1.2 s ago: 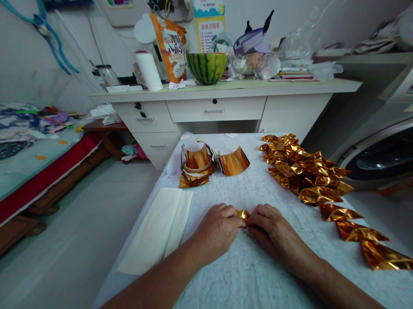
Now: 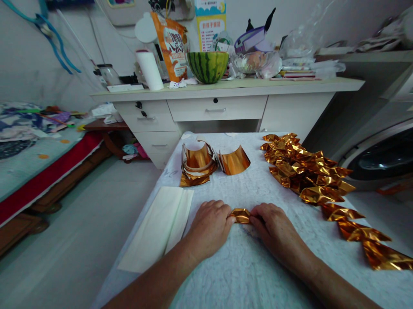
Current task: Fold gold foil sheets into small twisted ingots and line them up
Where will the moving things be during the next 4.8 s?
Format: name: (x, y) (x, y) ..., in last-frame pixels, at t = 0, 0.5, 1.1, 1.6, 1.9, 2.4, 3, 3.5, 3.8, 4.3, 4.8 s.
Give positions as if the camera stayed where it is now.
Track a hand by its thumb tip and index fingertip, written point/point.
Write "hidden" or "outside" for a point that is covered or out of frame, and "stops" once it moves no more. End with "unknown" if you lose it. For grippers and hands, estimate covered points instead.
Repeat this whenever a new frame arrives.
left hand: (233, 217)/(230, 222) (231, 217)/(225, 223) (231, 216)/(227, 221) (231, 216)/(236, 220) (230, 215)/(236, 221) (236, 220)/(235, 220) (232, 217)/(235, 215) (230, 217)/(235, 215) (225, 218)/(234, 217) (222, 217)/(235, 216) (222, 218)/(235, 217)
right hand: (252, 217)/(250, 223) (251, 217)/(250, 220) (251, 213)/(250, 218) (248, 218)/(245, 223) (242, 217)/(245, 220) (246, 213)/(244, 219) (245, 215)/(242, 218) (242, 217)/(242, 217) (249, 216)/(245, 212) (259, 216)/(248, 208) (263, 212)/(251, 212)

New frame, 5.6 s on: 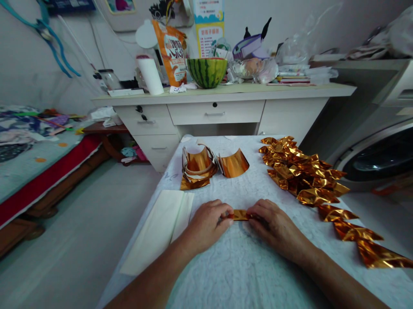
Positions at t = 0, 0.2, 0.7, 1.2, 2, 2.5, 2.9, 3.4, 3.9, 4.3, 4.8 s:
gold foil ingot: (240, 215) (241, 214) (244, 218) (242, 219) (245, 220) (247, 218) (246, 219) (247, 221) stops
left hand: (231, 221)/(234, 219) (231, 216)/(235, 217) (234, 217)/(236, 221) (229, 217)/(237, 218) (233, 212)/(236, 217) (235, 219)/(234, 215) (236, 219)/(232, 215) (239, 222)/(236, 219) stops
right hand: (251, 219)/(246, 221) (253, 219)/(247, 219) (257, 222)/(254, 222) (253, 217)/(253, 224) (257, 215)/(261, 225) (261, 218)/(261, 218) (260, 222)/(256, 219) (259, 225)/(257, 223) (260, 228)/(261, 225) (259, 227)/(261, 228) (256, 224)/(259, 226)

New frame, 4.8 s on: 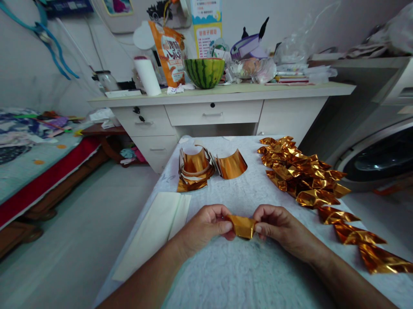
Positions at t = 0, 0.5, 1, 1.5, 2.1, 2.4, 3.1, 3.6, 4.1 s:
left hand: (237, 226)/(232, 224) (237, 225)/(231, 219) (227, 227)/(239, 232) (236, 227)/(236, 220) (230, 221)/(238, 219) (232, 224)/(240, 223) (232, 221)/(237, 225) (230, 220)/(237, 222) (230, 218)/(237, 220)
right hand: (253, 227)/(257, 230) (253, 227)/(256, 227) (253, 214)/(254, 218) (250, 215)/(253, 220) (251, 221)/(248, 224) (251, 219)/(250, 226) (251, 219)/(250, 225) (252, 219)/(249, 220) (249, 219)/(248, 225)

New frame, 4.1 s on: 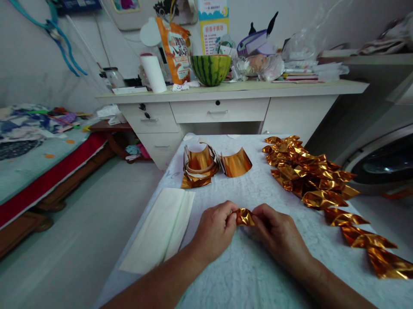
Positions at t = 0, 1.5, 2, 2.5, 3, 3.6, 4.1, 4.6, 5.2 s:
gold foil ingot: (245, 217) (246, 215) (243, 215) (266, 184) (308, 153) (310, 157) hidden hidden hidden
left hand: (233, 216)/(240, 218) (237, 210)/(239, 209) (231, 211)/(236, 214) (232, 205)/(233, 198) (234, 212)/(237, 205) (234, 216)/(239, 210) (234, 218)/(240, 211) (234, 218)/(240, 215) (235, 219)/(241, 216)
right hand: (253, 217)/(252, 223) (255, 212)/(253, 211) (261, 224)/(250, 223) (283, 194)/(276, 193) (328, 153)/(322, 153) (317, 151)/(311, 152) (311, 156)/(303, 154) (254, 173)/(255, 176) (252, 165)/(252, 172)

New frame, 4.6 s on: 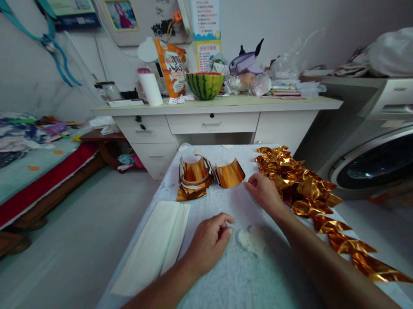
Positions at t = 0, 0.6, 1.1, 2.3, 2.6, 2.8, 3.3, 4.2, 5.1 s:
gold foil sheet with white back: (230, 173) (232, 174) (234, 176) (246, 217) (246, 218) (245, 218) (239, 224) (232, 238) (238, 240)
left hand: (229, 230)/(235, 226) (230, 231)/(235, 227) (229, 232)/(236, 228) (228, 222)/(225, 210) (230, 229)/(231, 221) (224, 219)/(228, 221) (214, 207)/(218, 201) (221, 228)/(229, 219) (224, 233)/(225, 238)
right hand: (247, 183)/(248, 186) (245, 176)/(245, 182) (249, 178)/(246, 182) (269, 202)/(264, 198) (269, 206)/(263, 199) (268, 210)/(262, 204) (265, 228)/(258, 227) (263, 266)/(250, 261) (251, 232)/(249, 219)

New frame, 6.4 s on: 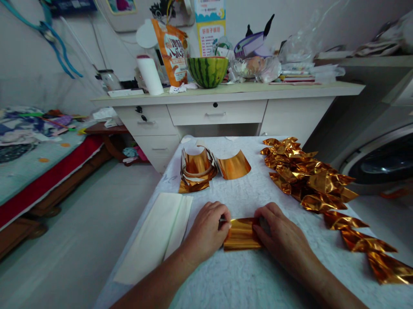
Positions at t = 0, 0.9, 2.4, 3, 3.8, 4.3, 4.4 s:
left hand: (225, 225)/(230, 226) (232, 222)/(240, 221) (232, 223)/(236, 230) (232, 222)/(236, 230) (229, 221)/(230, 223) (231, 223)/(240, 228) (234, 227)/(240, 227)
right hand: (258, 224)/(255, 223) (259, 214)/(261, 222) (256, 214)/(260, 223) (255, 213)/(257, 222) (254, 214)/(254, 213) (252, 214)/(248, 222) (252, 215)/(247, 222)

